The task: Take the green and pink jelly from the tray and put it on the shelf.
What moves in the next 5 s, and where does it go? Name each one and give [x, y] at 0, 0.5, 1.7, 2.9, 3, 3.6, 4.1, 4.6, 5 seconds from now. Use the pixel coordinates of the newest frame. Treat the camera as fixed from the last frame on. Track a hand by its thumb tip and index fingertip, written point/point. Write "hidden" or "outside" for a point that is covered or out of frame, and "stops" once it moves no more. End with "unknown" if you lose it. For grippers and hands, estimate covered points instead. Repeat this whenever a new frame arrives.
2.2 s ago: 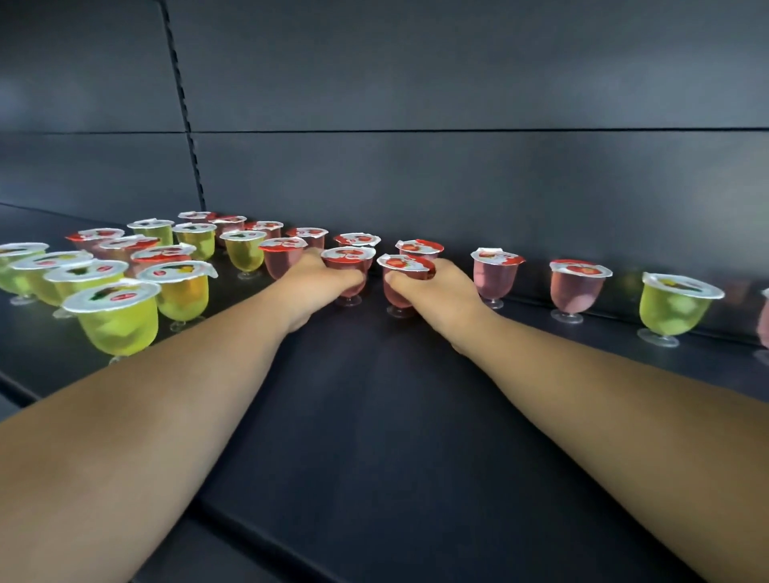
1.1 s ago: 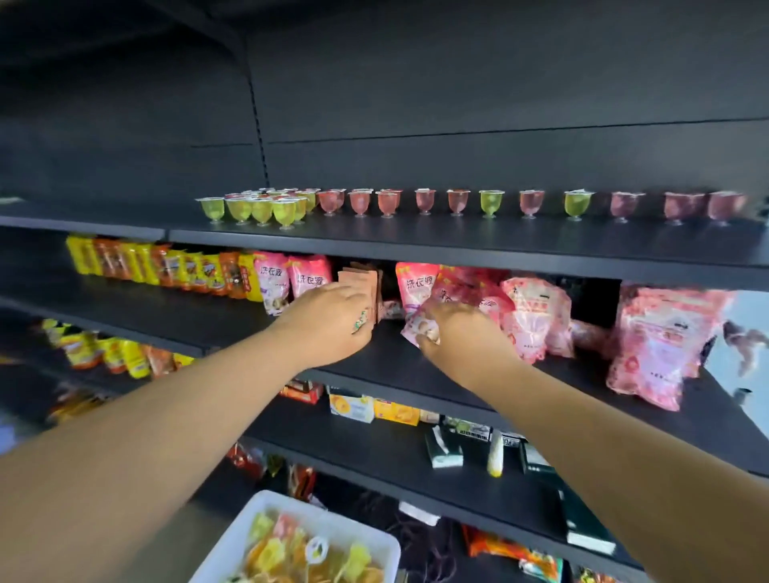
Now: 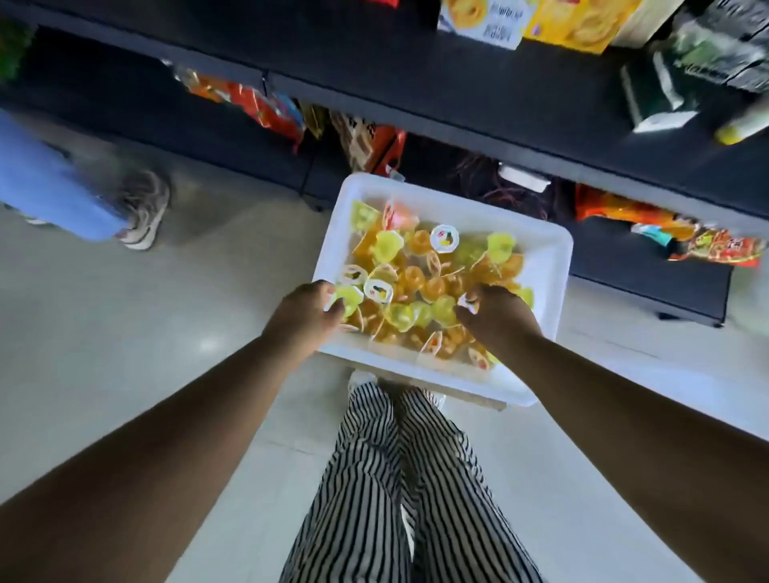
yellow-green jelly cup: [379, 292] [379, 292] [400, 270] hidden hidden hidden hidden hidden hidden
pink jelly cup: [400, 218] [400, 218] [483, 257] hidden hidden hidden hidden hidden hidden
left hand: [340, 298]/[330, 286] [364, 292]/[353, 285] [405, 283]/[388, 255] unknown
right hand: [455, 301]/[467, 293] [422, 254]/[430, 247] [469, 265]/[476, 250] unknown

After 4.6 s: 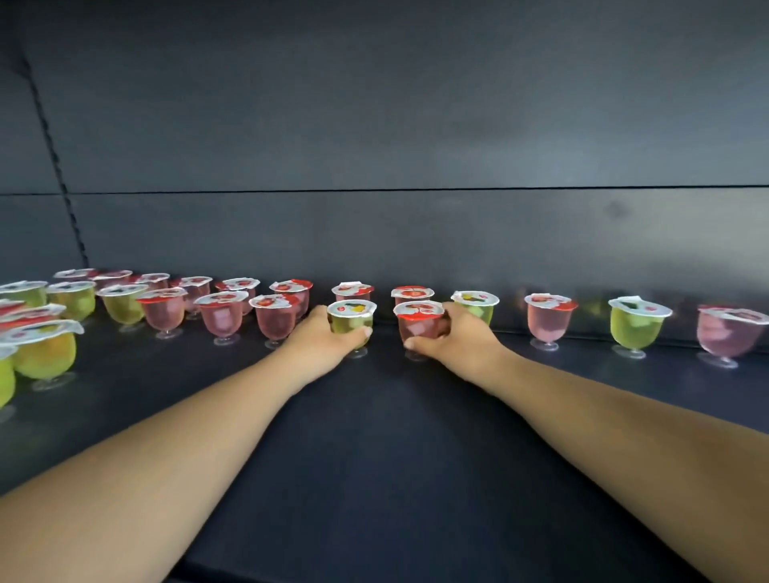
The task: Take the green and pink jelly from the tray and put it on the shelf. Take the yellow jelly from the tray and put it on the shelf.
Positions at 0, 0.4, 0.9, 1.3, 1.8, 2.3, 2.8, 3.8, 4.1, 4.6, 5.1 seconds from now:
left hand: [369, 327]/[354, 325] [372, 333]/[351, 322] [347, 410]/[333, 372] unknown
right hand: [400, 341]/[419, 316] [396, 342]/[426, 312] [416, 432]/[439, 370] unknown

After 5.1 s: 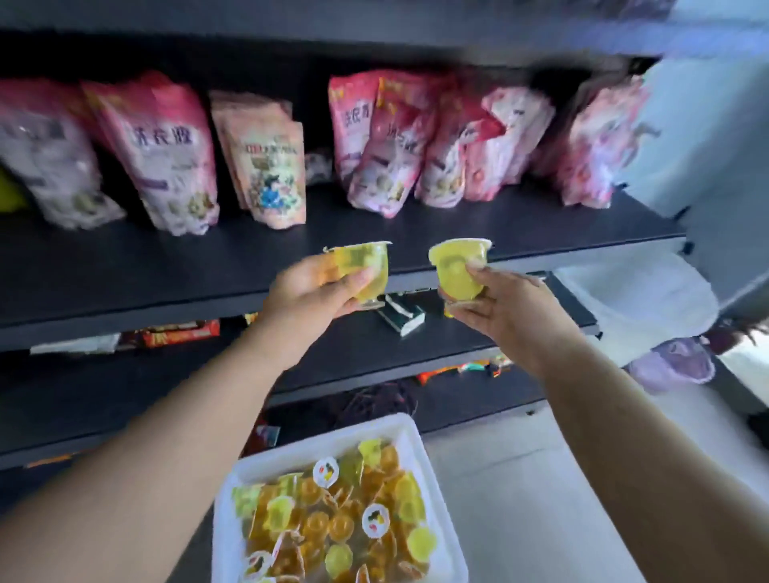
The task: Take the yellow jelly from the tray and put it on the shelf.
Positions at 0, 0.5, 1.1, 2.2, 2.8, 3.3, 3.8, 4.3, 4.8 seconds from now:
yellow jelly cup: [362, 270] [731, 129] outside outside outside stops
yellow jelly cup: [460, 268] outside outside outside stops
left hand: [365, 273]/[368, 265] outside/[708, 119] outside outside outside [714, 160]/[669, 149] [696, 531]/[623, 483] outside outside
right hand: [462, 266]/[454, 270] outside outside outside outside [760, 168]/[729, 142] [767, 439]/[708, 385] outside [402, 526]/[406, 512]

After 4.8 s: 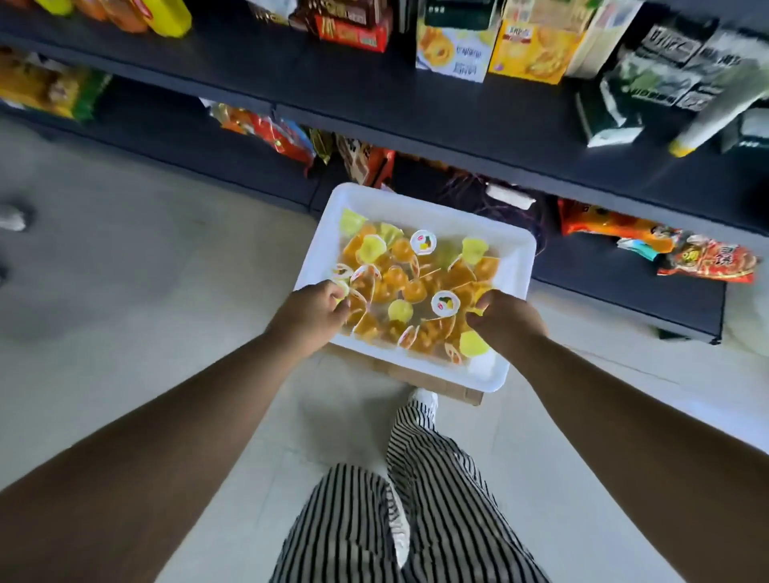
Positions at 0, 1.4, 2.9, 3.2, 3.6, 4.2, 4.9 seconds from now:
left hand: [347, 296]/[341, 291] [430, 310]/[403, 308] unknown
right hand: [466, 306]/[475, 302] [452, 293]/[459, 290] unknown

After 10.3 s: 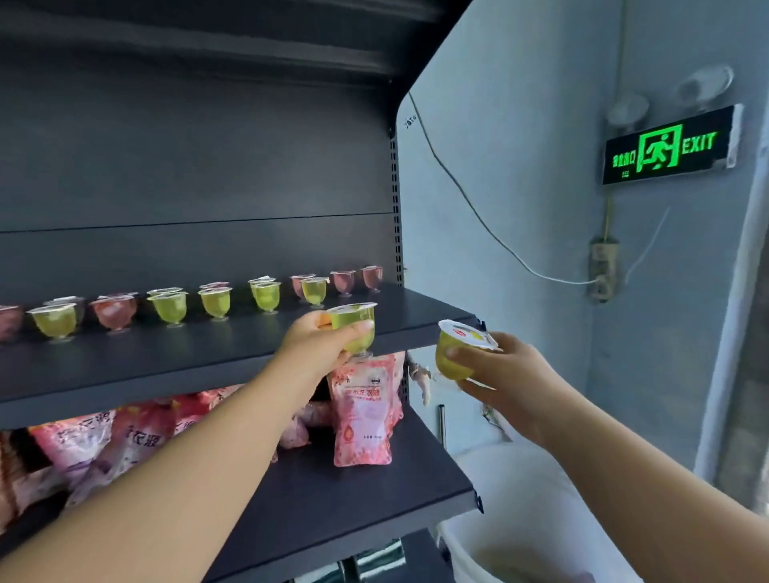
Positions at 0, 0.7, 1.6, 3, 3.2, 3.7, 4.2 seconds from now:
yellow jelly cup: [353, 327] [355, 287] [364, 283] hidden hidden hidden hidden
yellow jelly cup: [461, 350] [397, 281] [390, 280] hidden hidden hidden hidden
left hand: [372, 321]/[356, 317] [366, 286]/[343, 287] [370, 301]/[354, 299] unknown
right hand: [444, 350]/[458, 340] [386, 287]/[387, 282] [391, 290]/[399, 282] outside outside outside outside

